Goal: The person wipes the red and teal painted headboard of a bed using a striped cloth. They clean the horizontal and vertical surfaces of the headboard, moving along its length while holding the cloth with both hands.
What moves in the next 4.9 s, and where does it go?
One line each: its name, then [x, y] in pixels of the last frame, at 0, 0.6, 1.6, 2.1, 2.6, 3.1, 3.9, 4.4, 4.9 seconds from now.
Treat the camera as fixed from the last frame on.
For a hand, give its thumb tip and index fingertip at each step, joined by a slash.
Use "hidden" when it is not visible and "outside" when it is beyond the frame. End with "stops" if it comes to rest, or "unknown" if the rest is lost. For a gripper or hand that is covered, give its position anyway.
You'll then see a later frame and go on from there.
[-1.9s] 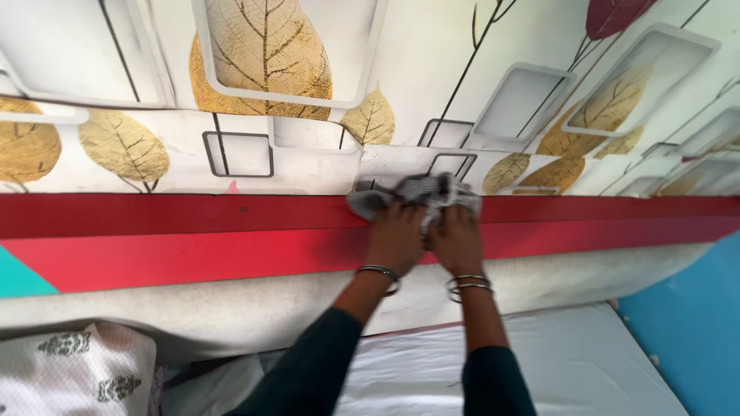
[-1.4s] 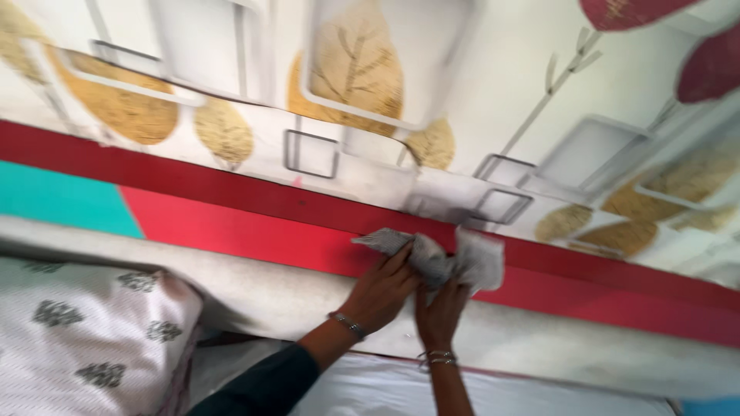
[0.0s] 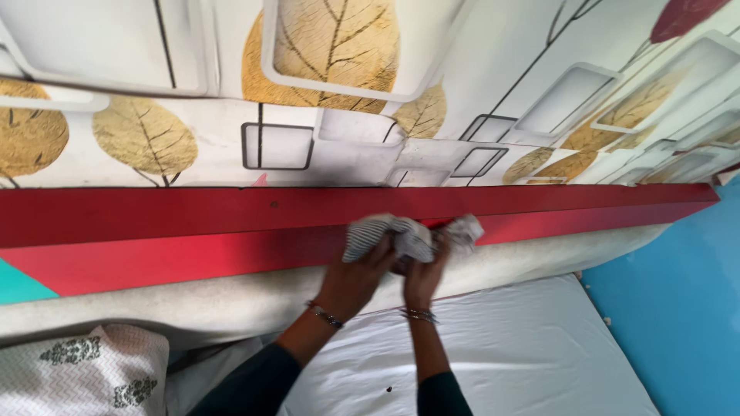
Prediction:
striped grey and white cloth: [412, 239] [204, 187] [311, 212] [292, 179] [412, 170] [518, 151] [233, 220] [369, 246] [476, 264]
left hand: [381, 268]/[392, 250] [205, 231]/[197, 217] [297, 256]/[301, 213] [301, 214]/[294, 194] [422, 189]/[408, 189] [505, 177]/[522, 163] [229, 256]/[223, 237] [367, 273]/[366, 250] [448, 285]/[458, 276]
right hand: [416, 254]/[440, 235] [233, 223]/[242, 193] [329, 228]/[356, 200] [316, 207]/[322, 176] [421, 190]/[426, 183] [503, 177]/[542, 157] [250, 250]/[244, 234] [388, 257]/[397, 237] [467, 270]/[488, 255]

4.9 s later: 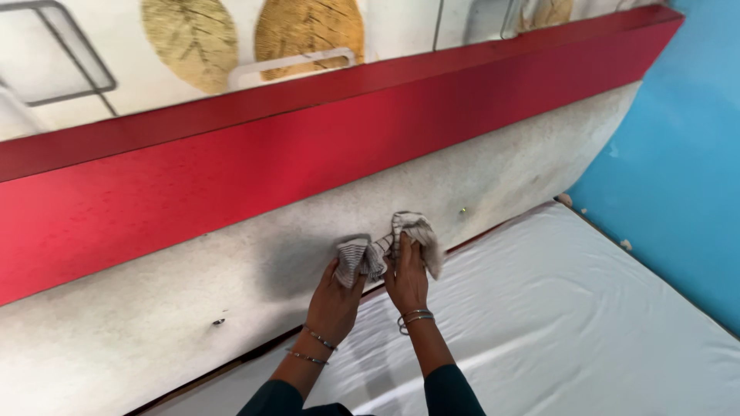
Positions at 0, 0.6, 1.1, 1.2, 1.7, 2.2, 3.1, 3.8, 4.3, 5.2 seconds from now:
striped grey and white cloth: [387, 248] [117, 350] outside [170, 401] [275, 215] [88, 132] [275, 42] [444, 48] [335, 39] [352, 60]
left hand: [352, 291]/[363, 273] [82, 408]/[43, 393] outside outside/[153, 412] [255, 264]/[233, 244] [120, 171]/[82, 152] [277, 79]/[259, 85] [428, 93]/[403, 81] [329, 84]/[313, 75] [354, 119]/[336, 93]
right hand: [383, 260]/[403, 231] [126, 380]/[115, 328] outside [199, 415]/[188, 400] [301, 239]/[319, 198] [149, 177]/[145, 134] [291, 77]/[294, 42] [469, 50]/[466, 32] [363, 64]/[361, 54] [359, 76]/[372, 52]

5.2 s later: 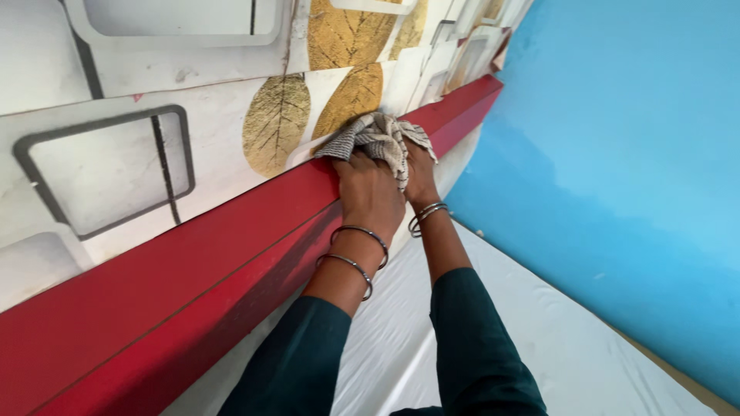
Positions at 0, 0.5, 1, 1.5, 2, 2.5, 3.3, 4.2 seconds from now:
striped grey and white cloth: [379, 140] [387, 136] [401, 128] [458, 96] [486, 82] [480, 79] [506, 72] [504, 95]
left hand: [394, 187]/[371, 167] [413, 173]/[390, 167] [423, 162]/[404, 159] [470, 123]/[455, 119] [503, 113]/[483, 99] [482, 94]/[472, 89] [514, 90]/[504, 79] [502, 121]/[494, 119]
right hand: [385, 151]/[386, 129] [400, 150]/[397, 134] [414, 145]/[404, 132] [465, 105]/[457, 99] [493, 86]/[485, 84] [492, 86]/[486, 77] [516, 66]/[517, 59] [502, 99]/[507, 99]

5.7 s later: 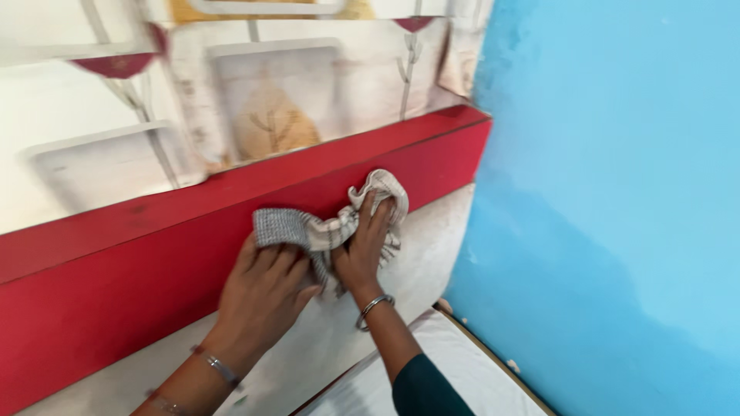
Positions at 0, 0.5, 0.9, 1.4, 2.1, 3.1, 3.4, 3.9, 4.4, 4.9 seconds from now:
striped grey and white cloth: [335, 228] outside outside [331, 322] outside outside outside outside outside outside
left hand: [318, 289]/[302, 252] outside outside/[111, 401] [333, 379]/[323, 355] outside outside outside outside outside outside
right hand: [332, 227]/[373, 189] outside outside [337, 334]/[346, 308] outside outside outside outside outside outside

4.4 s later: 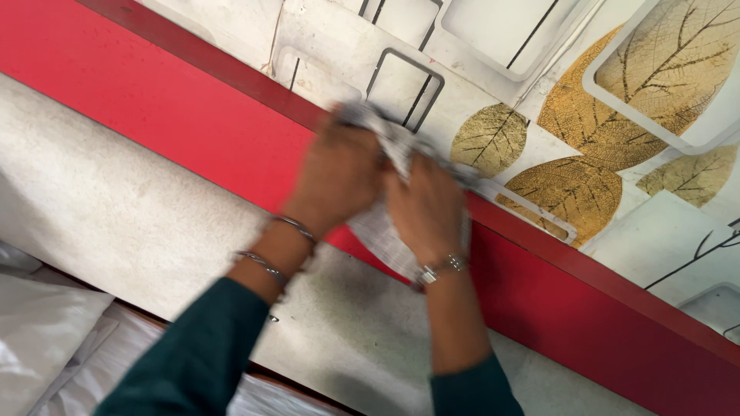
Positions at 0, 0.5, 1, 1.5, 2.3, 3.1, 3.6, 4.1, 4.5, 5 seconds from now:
striped grey and white cloth: [397, 162] [346, 172] [427, 277] [235, 153] [354, 268] [298, 196] [444, 278] [262, 216] [172, 165] [279, 259]
left hand: [386, 165]/[369, 157] [326, 209]/[326, 162] [400, 301]/[405, 260] [247, 169]/[234, 145] [337, 307]/[335, 255] [299, 229]/[294, 219] [428, 306]/[419, 270] [227, 218]/[222, 206] [157, 182]/[154, 174] [271, 289]/[255, 253]
right hand: [393, 169]/[408, 170] [347, 217]/[344, 192] [420, 313]/[446, 273] [255, 198]/[256, 172] [369, 306]/[383, 257] [320, 257]/[321, 199] [417, 324]/[457, 279] [262, 272]/[280, 217] [151, 226]/[170, 175] [265, 339]/[283, 278]

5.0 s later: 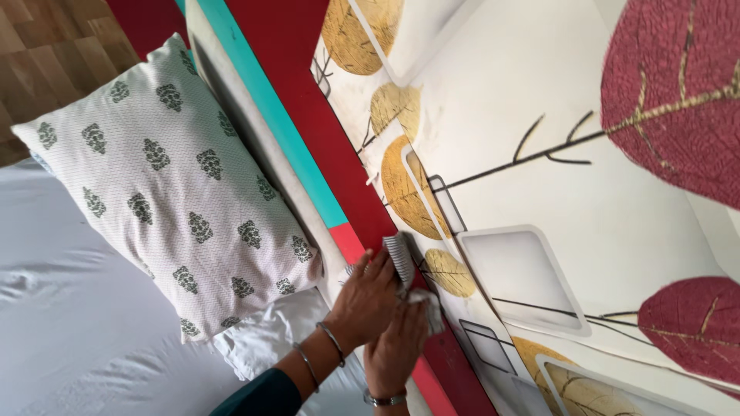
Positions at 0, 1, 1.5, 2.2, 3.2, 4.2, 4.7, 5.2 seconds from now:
striped grey and white cloth: [407, 283] [285, 105] [310, 143] [281, 103] [272, 74] outside [201, 46] [283, 181]
left hand: [394, 301]/[396, 271] [270, 92]/[271, 86] [276, 151]/[288, 128] [248, 89]/[263, 66] [249, 66]/[257, 34] outside [166, 37]/[186, 23] [236, 151]/[259, 150]
right hand: [373, 321]/[402, 295] [262, 147]/[286, 103] [281, 184]/[310, 144] [264, 149]/[298, 103] [260, 97]/[292, 104] outside [206, 97]/[231, 87] [322, 236]/[324, 221]

